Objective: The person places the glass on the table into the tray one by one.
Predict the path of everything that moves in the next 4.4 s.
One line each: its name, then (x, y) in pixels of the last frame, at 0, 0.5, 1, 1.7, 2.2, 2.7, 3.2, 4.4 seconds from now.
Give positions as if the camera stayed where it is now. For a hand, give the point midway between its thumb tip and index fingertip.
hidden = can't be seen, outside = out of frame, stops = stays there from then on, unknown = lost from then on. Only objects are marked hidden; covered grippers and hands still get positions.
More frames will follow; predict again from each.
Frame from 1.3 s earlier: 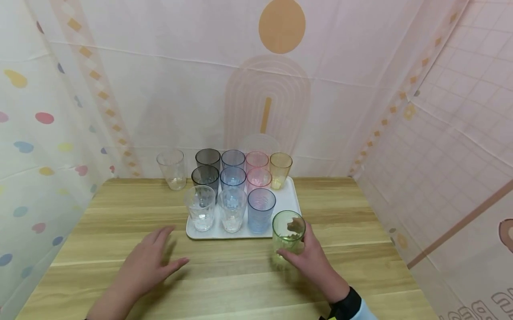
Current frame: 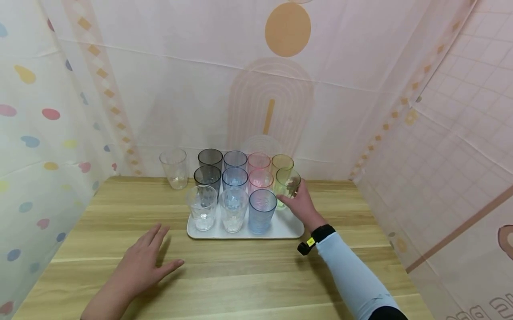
clear glass: (175, 169) (175, 169) (175, 169) (175, 169) (175, 169) (175, 169) (175, 168) (161, 217)
left hand: (166, 242) (165, 242) (166, 242) (166, 239) (162, 231) (149, 174) (159, 157) (151, 204)
right hand: (273, 185) (272, 187) (272, 188) (287, 220) (289, 240) stops

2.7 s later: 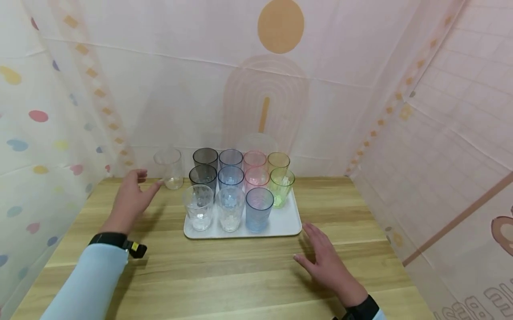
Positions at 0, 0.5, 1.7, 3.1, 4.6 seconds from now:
clear glass: (169, 169) (170, 168) (157, 218) (256, 243) (287, 211)
left hand: (143, 175) (153, 157) (146, 205) (227, 236) (164, 242)
right hand: (286, 238) (288, 237) (285, 235) (243, 241) (274, 206)

